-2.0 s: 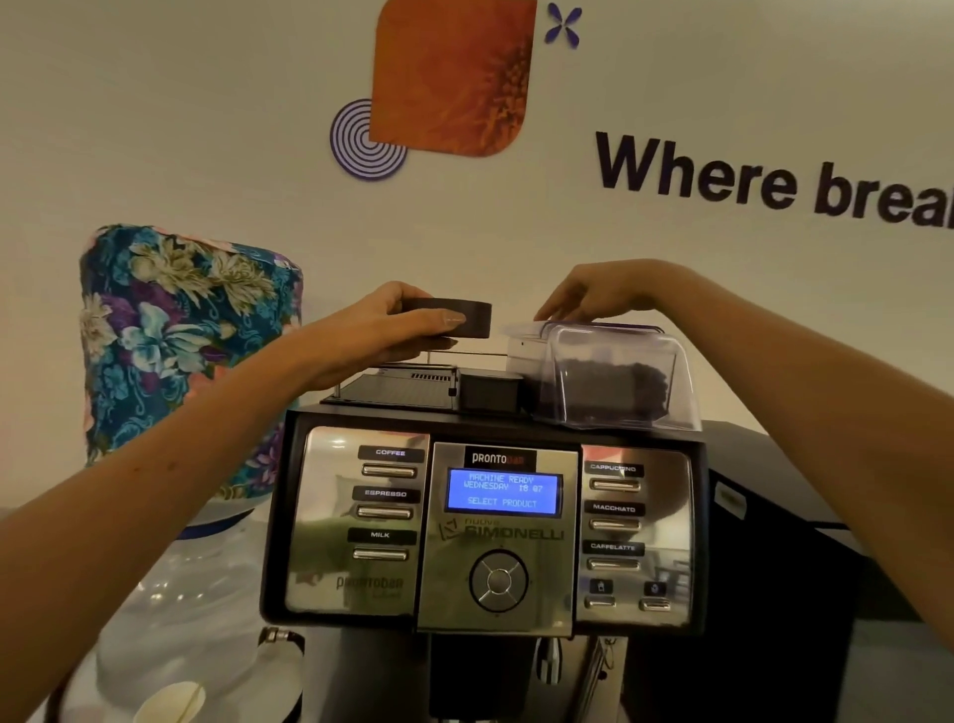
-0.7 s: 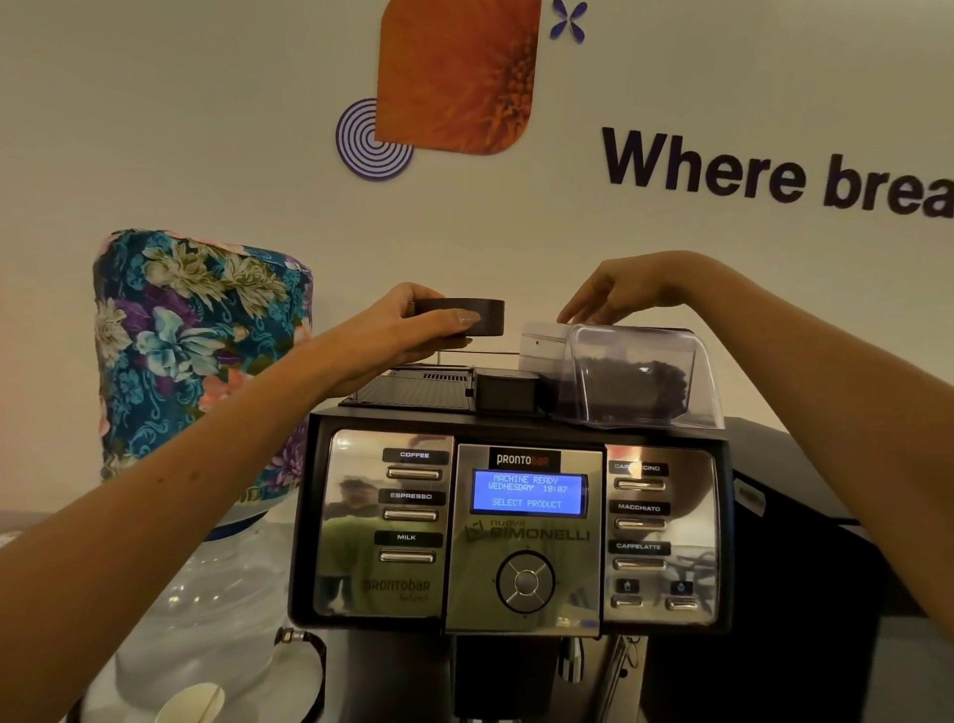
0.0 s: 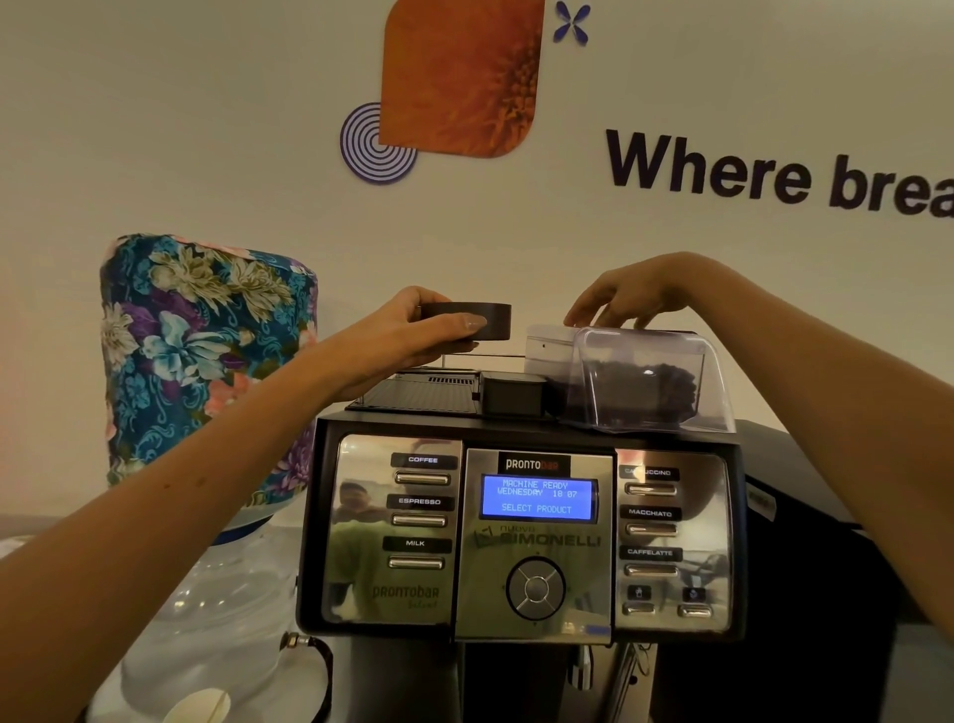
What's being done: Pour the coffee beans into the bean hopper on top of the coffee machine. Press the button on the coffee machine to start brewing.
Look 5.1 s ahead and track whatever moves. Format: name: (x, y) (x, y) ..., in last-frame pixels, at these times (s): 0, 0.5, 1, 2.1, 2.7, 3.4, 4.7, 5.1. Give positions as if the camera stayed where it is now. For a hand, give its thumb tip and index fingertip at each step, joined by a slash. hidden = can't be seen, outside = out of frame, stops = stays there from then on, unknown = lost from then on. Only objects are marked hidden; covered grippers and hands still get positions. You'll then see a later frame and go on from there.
round black jar lid: (467, 322) (466, 322) (466, 323) (429, 293) (96, 445) outside outside outside
left hand: (474, 327)/(461, 310) (475, 327)/(461, 310) (473, 328)/(461, 311) (438, 300)/(426, 285) (74, 483)/(134, 427) outside (273, 713)/(266, 658) (305, 673)/(306, 591)
right hand: (602, 335)/(568, 329) (603, 334)/(568, 328) (570, 316)/(555, 315) (442, 256)/(455, 278) (41, 463)/(110, 444) outside outside/(320, 670) (367, 645)/(449, 535)

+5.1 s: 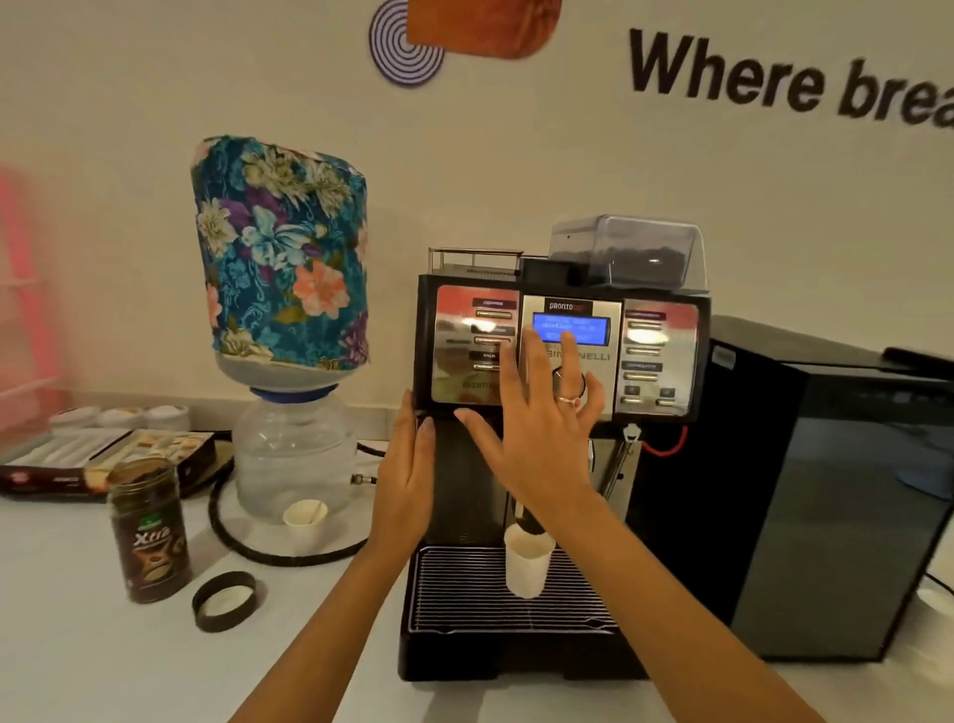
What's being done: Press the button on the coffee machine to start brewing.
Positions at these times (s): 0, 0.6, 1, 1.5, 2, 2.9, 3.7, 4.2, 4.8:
left hand: (431, 421)/(416, 389) (427, 406)/(419, 384) (425, 407)/(420, 385) (423, 415)/(417, 389) (441, 549)/(448, 527) outside outside outside outside/(420, 699)
right hand: (465, 408)/(512, 350) (461, 402)/(506, 335) (452, 404)/(505, 338) (473, 414)/(511, 353) (484, 569)/(475, 554) outside/(501, 707) outside/(511, 701) outside/(507, 702) outside/(506, 706)

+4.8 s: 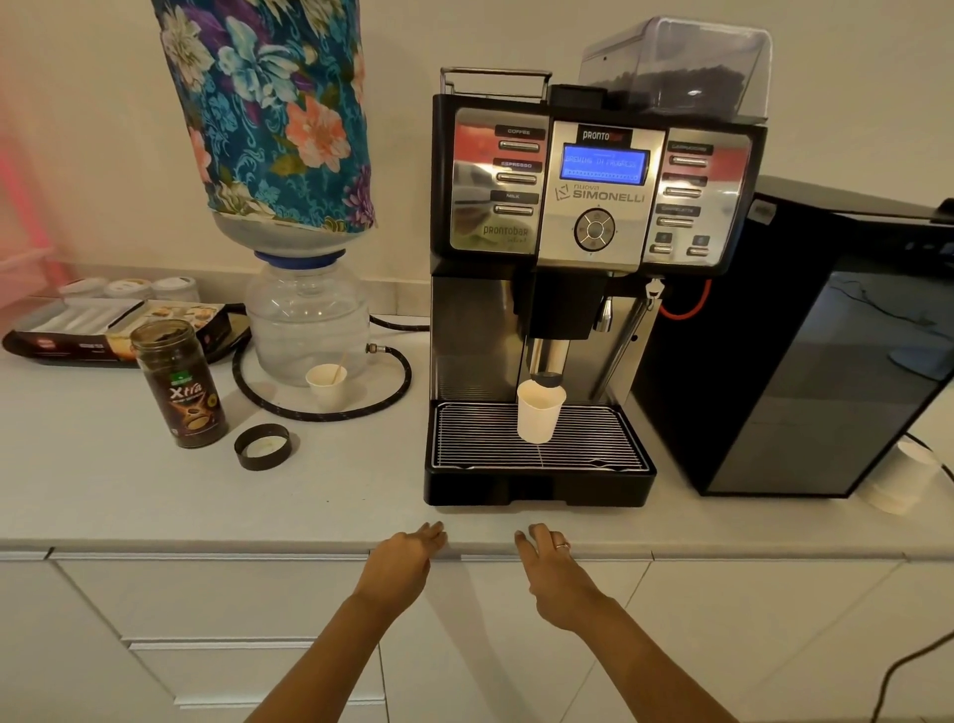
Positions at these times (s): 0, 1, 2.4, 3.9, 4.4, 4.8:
left hand: (421, 550)/(443, 520) (426, 584)/(442, 536) (427, 573)/(445, 529) (426, 587)/(444, 537) stops

